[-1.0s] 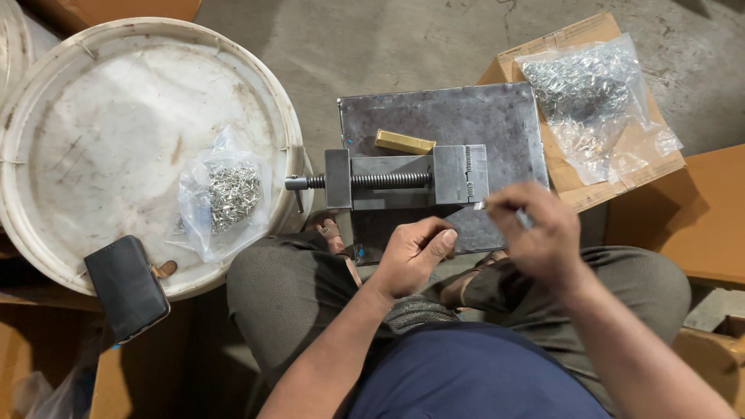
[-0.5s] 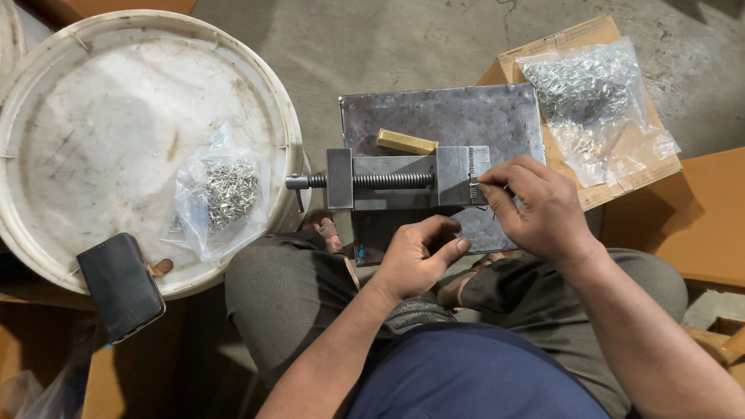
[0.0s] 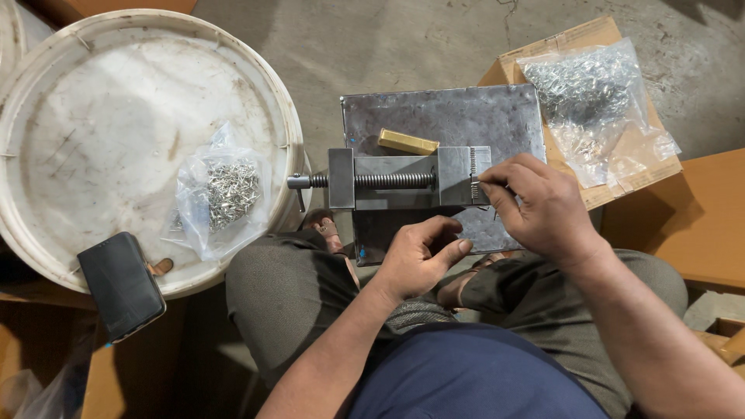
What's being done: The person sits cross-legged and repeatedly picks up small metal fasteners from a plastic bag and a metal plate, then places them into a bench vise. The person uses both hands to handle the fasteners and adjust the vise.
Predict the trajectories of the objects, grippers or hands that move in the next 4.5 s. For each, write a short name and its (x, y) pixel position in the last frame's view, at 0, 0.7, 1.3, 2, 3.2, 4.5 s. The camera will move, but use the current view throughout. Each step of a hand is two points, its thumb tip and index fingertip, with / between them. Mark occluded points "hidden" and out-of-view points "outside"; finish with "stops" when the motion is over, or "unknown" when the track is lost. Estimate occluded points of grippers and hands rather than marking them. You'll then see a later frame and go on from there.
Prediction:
small metal fastener: hidden hidden (507, 200) (496, 220) (471, 232) (487, 202)
left hand: (467, 246)/(462, 234) (466, 247)/(461, 231) (465, 250)/(458, 236) (468, 251)/(464, 219) (453, 236)/(456, 235) (460, 237)/(464, 231)
right hand: (486, 187)/(486, 180) (509, 185)/(508, 172) (516, 200)/(518, 194) (503, 226)/(500, 236) (481, 234)/(488, 226) (493, 199)/(494, 191)

